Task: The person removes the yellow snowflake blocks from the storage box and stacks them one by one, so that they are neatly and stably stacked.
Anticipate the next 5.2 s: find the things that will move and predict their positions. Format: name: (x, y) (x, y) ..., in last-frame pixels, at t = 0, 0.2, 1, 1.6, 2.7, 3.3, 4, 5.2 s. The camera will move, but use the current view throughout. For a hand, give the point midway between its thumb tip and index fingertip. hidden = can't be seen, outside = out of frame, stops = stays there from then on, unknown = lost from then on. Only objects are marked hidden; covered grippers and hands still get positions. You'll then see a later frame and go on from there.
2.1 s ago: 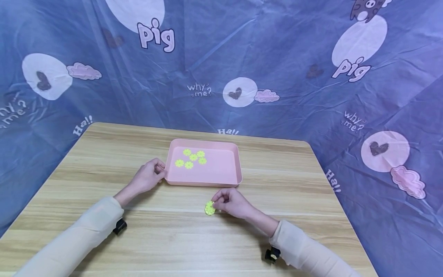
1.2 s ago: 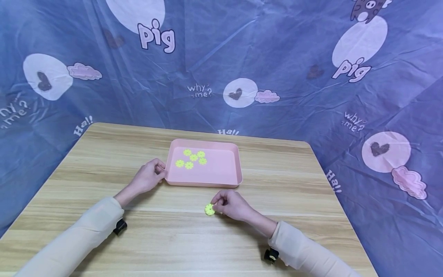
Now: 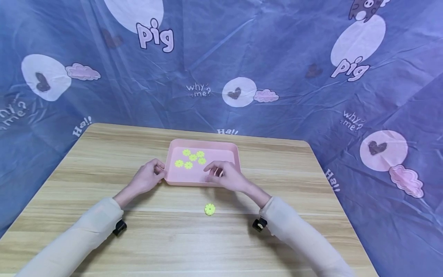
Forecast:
yellow snowflake block: (201, 161) (201, 161) (202, 159) (203, 162) (207, 166) (211, 169) (218, 169) (217, 193)
right hand: (209, 176) (208, 170) (206, 162) (206, 164) (212, 167) (217, 167) (224, 169) (224, 194)

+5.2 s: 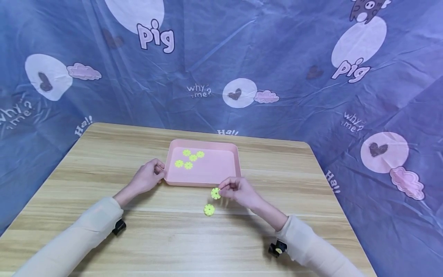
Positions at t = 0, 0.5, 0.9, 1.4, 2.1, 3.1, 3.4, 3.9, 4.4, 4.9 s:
yellow snowflake block: (216, 193) (212, 204) (210, 207) stops
right hand: (223, 194) (218, 204) (217, 208) (217, 208) (217, 210) (214, 196) (212, 180) (208, 164) (206, 160) (205, 157)

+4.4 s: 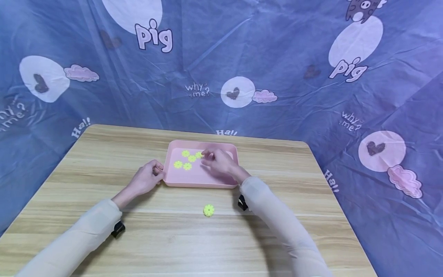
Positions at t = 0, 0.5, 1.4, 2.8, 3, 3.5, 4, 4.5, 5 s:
yellow snowflake block: (199, 155) (200, 154) (199, 155) (208, 163) (209, 163) (211, 164) (214, 170) (214, 182) (212, 196)
right hand: (204, 159) (204, 156) (202, 157) (213, 162) (215, 162) (217, 165) (221, 171) (221, 183) (219, 197)

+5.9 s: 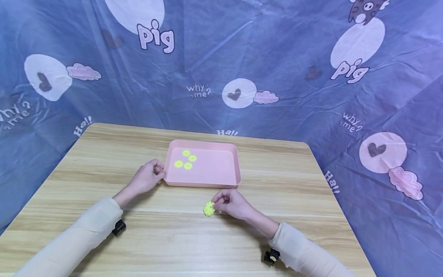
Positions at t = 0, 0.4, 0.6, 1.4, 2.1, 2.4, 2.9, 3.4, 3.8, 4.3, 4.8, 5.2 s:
right hand: (217, 208) (216, 209) (216, 209) (215, 201) (204, 173) (202, 167) (199, 161) (197, 158) (195, 158) (197, 160) (202, 161) (205, 160)

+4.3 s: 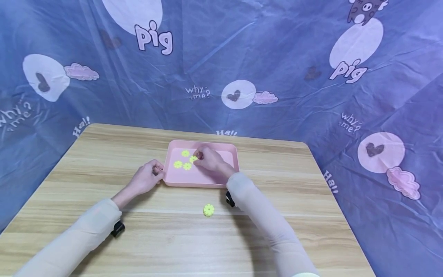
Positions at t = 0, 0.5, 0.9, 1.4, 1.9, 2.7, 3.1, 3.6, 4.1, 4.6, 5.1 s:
yellow snowflake block: (193, 159) (198, 160) (200, 161) (205, 162) (210, 165) (216, 176) (216, 186) (214, 200) (212, 209) (211, 211) (211, 213)
right hand: (197, 161) (202, 161) (205, 161) (211, 161) (218, 165) (225, 178) (225, 189) (223, 203) (221, 212) (221, 215) (221, 216)

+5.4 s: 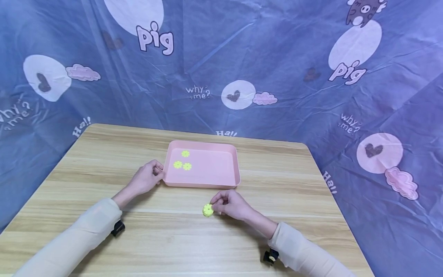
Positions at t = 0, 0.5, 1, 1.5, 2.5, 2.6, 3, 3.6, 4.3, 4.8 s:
yellow snowflake block: (187, 166) (187, 166) (187, 166) (187, 166) (187, 161) (187, 161) (187, 163) (189, 165) (194, 165) (200, 163)
right hand: (216, 209) (213, 190) (206, 175) (199, 169) (189, 164) (189, 163) (189, 164) (192, 166) (199, 166) (206, 164)

